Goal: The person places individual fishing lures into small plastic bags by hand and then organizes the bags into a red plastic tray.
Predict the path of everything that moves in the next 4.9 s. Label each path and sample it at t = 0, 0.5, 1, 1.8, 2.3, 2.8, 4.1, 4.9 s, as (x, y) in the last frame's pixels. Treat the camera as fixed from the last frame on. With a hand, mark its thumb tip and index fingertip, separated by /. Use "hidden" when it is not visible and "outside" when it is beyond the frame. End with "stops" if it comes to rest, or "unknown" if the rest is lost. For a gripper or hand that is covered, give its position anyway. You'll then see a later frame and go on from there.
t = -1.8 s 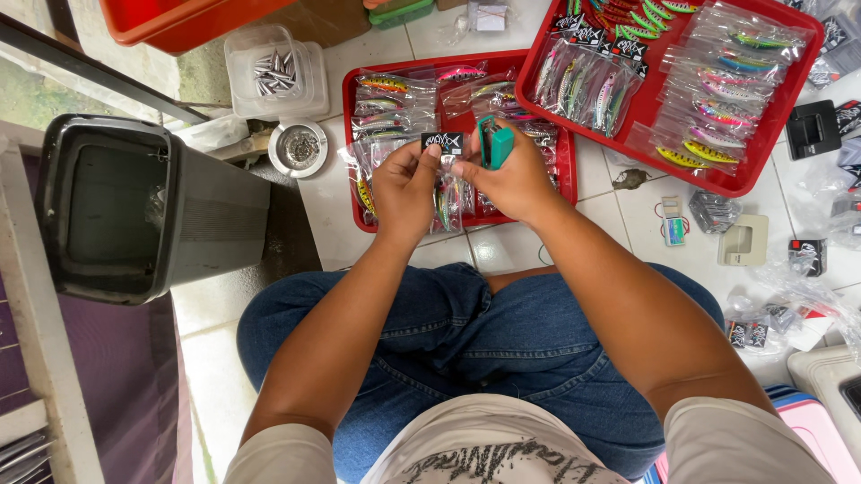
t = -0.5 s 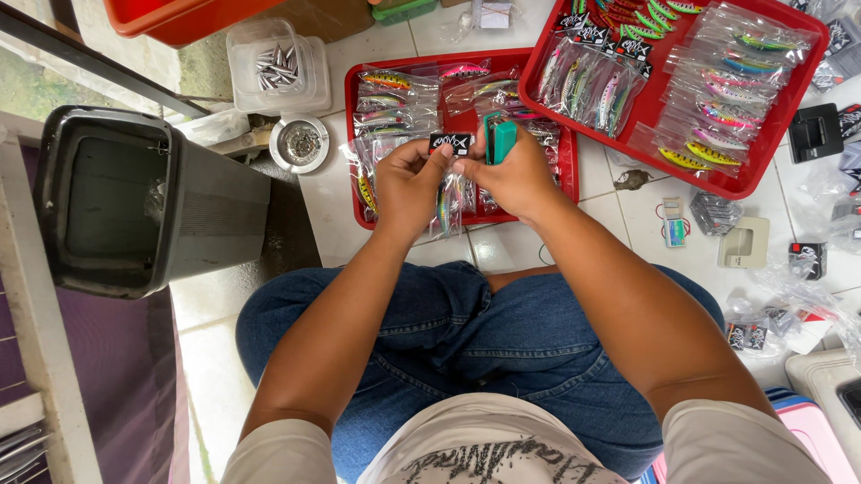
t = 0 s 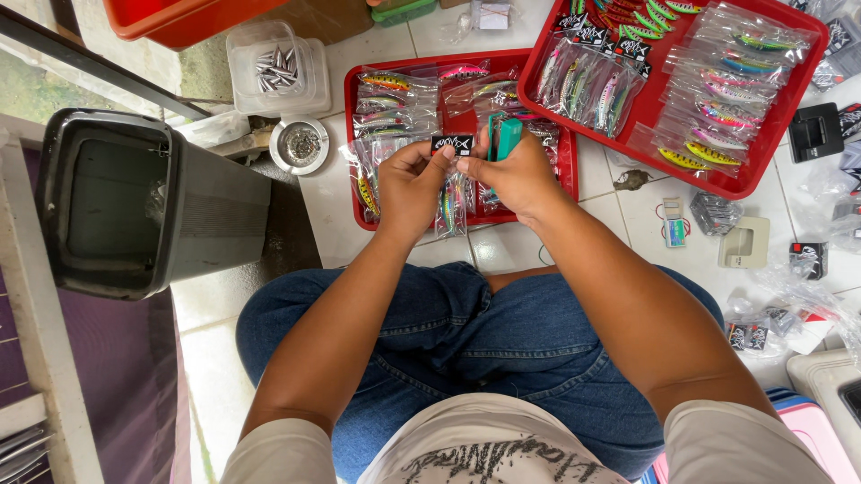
green stapler: (506, 137) (496, 143) (511, 133) (494, 139) (480, 177) (473, 179) (483, 172) (472, 165)
left hand: (451, 148)/(451, 150) (450, 151)/(452, 153) (446, 148)/(451, 150) (436, 147)/(438, 147) (449, 167)/(453, 170) (446, 174)/(449, 175) (451, 190)/(452, 172) (430, 142)/(431, 141)
right hand: (463, 162)/(482, 152) (457, 170)/(476, 153) (467, 150)/(487, 142) (470, 153)/(479, 137) (477, 194)/(466, 158) (472, 197)/(468, 169) (473, 199)/(470, 157) (442, 193)/(458, 175)

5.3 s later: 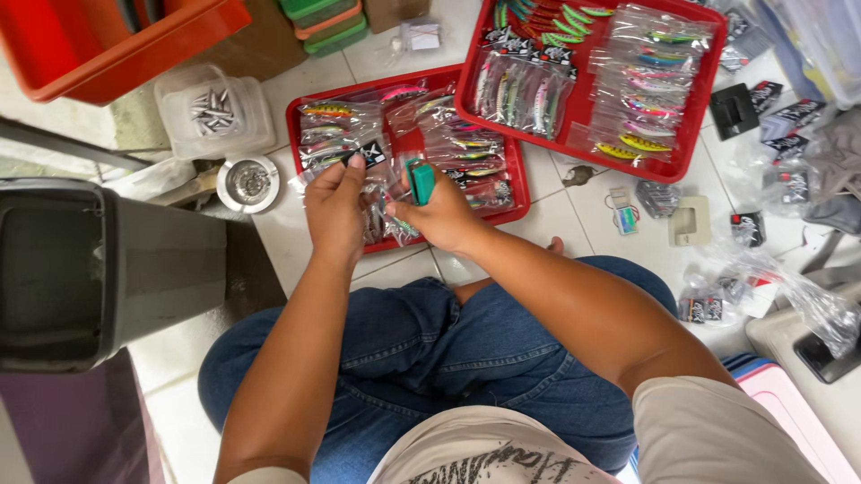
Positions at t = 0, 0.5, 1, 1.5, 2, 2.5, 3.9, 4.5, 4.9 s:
green stapler: (421, 181) (422, 180) (427, 177) (422, 176) (427, 167) (555, 73) (550, 70) stops
bagged lure with black header card: (385, 195) (384, 187) (388, 182) (382, 186) (386, 178) (531, 79) (509, 59) stops
left hand: (356, 164)/(364, 173) (347, 162)/(359, 162) (348, 159)/(367, 154) (353, 158)/(341, 136) (350, 157)/(333, 131) (361, 163)/(365, 156) (373, 170)/(379, 164) (379, 173)/(384, 165) (381, 174)/(387, 166)
right hand: (387, 207)/(403, 186) (392, 198)/(410, 185) (392, 193)/(410, 181) (388, 201)/(408, 185) (394, 191)/(414, 174) (513, 82)/(555, 67) (520, 77)/(533, 67) stops

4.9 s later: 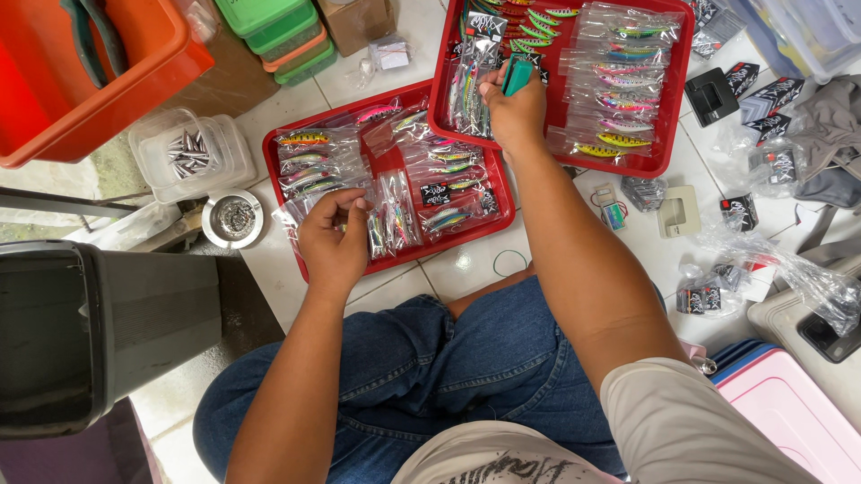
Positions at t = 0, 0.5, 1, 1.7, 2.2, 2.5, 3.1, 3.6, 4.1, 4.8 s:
green stapler: (517, 77) (513, 78) (480, 90) (509, 86) (511, 75) (460, 93) (375, 55) (382, 68) (447, 144) (481, 76)
bagged lure with black header card: (475, 70) (474, 72) (461, 91) (467, 76) (430, 79) (388, 82) (367, 57) (369, 137) (418, 162) (464, 88)
left hand: (357, 202)/(363, 193) (359, 202)/(365, 194) (364, 203)/(371, 197) (366, 206)/(373, 199) (372, 206)/(377, 197) (373, 205)/(376, 196) (378, 200)/(383, 189) (368, 190)/(362, 171) (395, 208)/(410, 192) (406, 215)/(408, 205)
right hand: (485, 87)/(498, 71) (483, 87)/(495, 76) (467, 103)/(481, 81) (484, 103)/(492, 91) (497, 87)/(495, 79) (449, 101)/(464, 77) (373, 98)/(392, 60) (350, 113)/(358, 83) (411, 180)/(417, 153) (459, 102)/(488, 82)

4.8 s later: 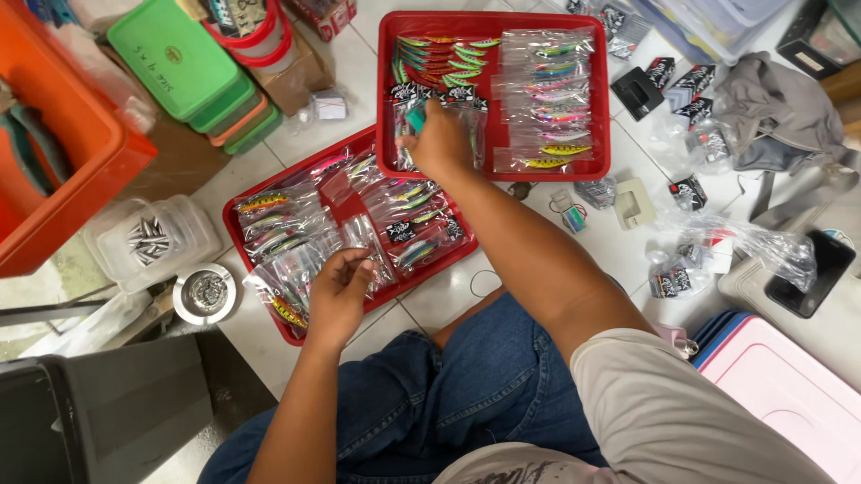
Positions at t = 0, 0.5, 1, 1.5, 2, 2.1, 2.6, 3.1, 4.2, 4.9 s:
green stapler: (416, 118) (511, 95) (567, 137) (469, 166) (400, 216) (401, 220) (400, 196) (394, 195) (362, 227) (363, 227)
bagged pink and white lure: (556, 136) (548, 137) (541, 137) (410, 170) (236, 262) (223, 265) (277, 265) (340, 273) (344, 287) (343, 278)
black printed header card: hidden hidden hidden hidden (393, 242) (393, 238) (379, 215) (348, 221) (324, 251) (313, 246)
left hand: (367, 264)/(368, 253) (364, 268)/(363, 257) (361, 267)/(360, 258) (367, 272)/(358, 244) (234, 277)/(245, 261) (226, 276)/(235, 255) (266, 267)/(275, 254) (337, 266)/(345, 263) (320, 257)/(322, 255) (308, 255)/(314, 251)
right hand: (401, 145)/(424, 122) (509, 117)/(516, 82) (567, 156)/(572, 138) (430, 201)/(448, 178) (397, 234)/(398, 217) (408, 238)/(406, 218) (385, 223)/(396, 210) (361, 225)/(372, 211) (336, 262)/(350, 240) (337, 258)/(353, 243)

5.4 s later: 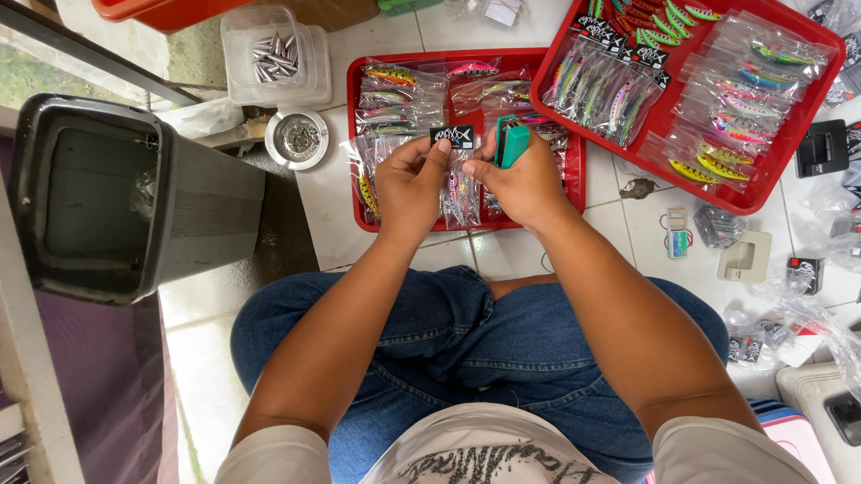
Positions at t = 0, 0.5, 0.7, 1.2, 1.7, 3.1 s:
green stapler: (511, 142) (510, 145) (517, 140) (527, 130) (525, 129) (480, 185)
black printed header card: (452, 137) (451, 139) (456, 141) (470, 141) (470, 141) (467, 178)
left hand: (444, 144)/(449, 142) (443, 144)/(448, 142) (447, 146)/(450, 144) (453, 149)/(458, 148) (449, 149)/(450, 144) (450, 181)/(456, 178)
right hand: (468, 162)/(491, 154) (467, 164)/(488, 156) (471, 155)/(495, 146) (481, 144)/(504, 140) (479, 144)/(500, 141) (472, 206)/(469, 176)

